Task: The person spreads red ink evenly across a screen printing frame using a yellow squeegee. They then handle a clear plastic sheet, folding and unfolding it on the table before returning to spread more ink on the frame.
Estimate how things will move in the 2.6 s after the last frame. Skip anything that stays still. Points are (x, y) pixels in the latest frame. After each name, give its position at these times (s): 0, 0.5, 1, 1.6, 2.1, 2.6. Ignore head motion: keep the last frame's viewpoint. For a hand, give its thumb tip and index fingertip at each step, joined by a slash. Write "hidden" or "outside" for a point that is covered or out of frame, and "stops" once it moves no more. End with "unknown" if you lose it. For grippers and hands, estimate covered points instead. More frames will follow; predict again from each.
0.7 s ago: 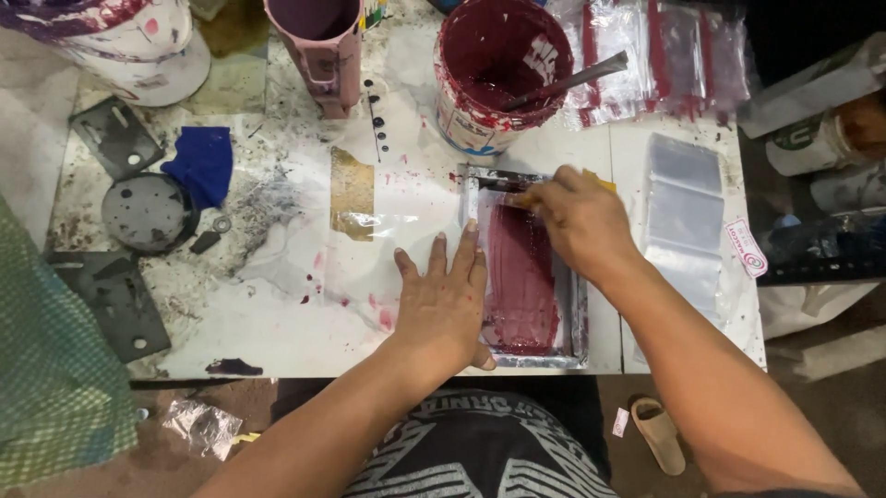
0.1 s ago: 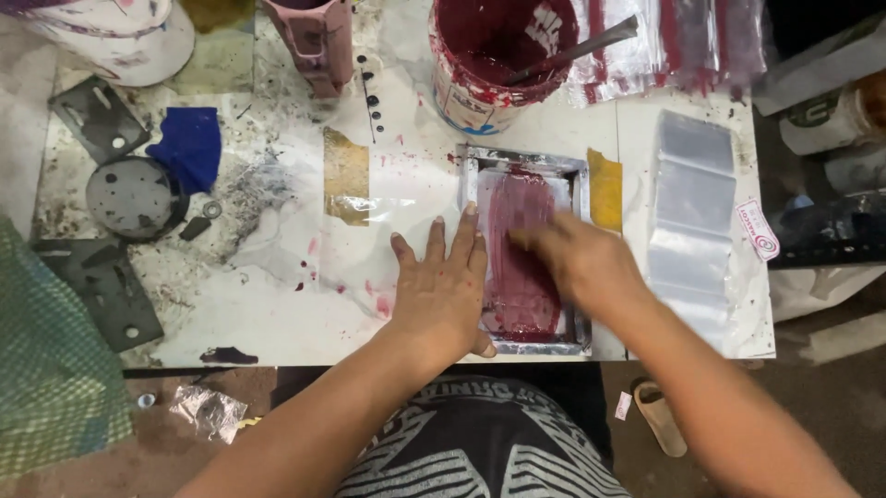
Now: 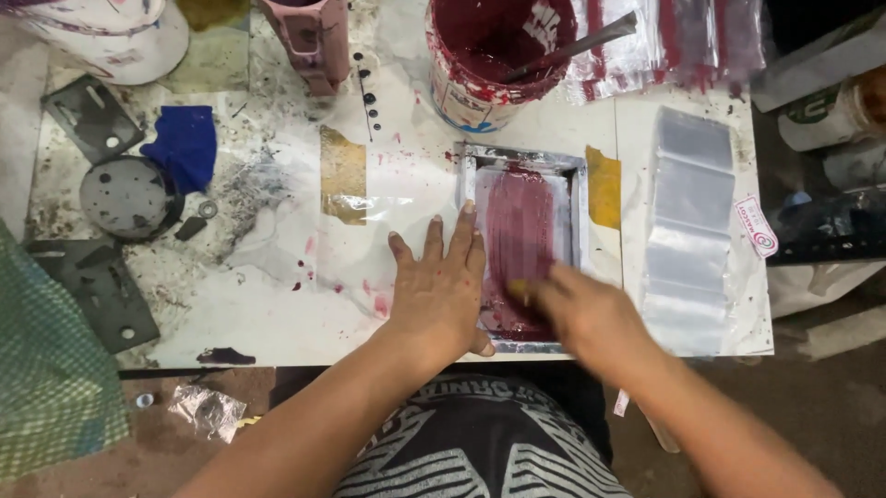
yellow squeegee: (522, 289) (544, 191) (529, 180) (520, 291) (540, 270) (528, 199)
right hand: (542, 300)/(528, 293) (549, 196)/(554, 183) (534, 180)/(532, 174) (539, 303)/(534, 301) (545, 277)/(547, 266) (537, 204)/(538, 192)

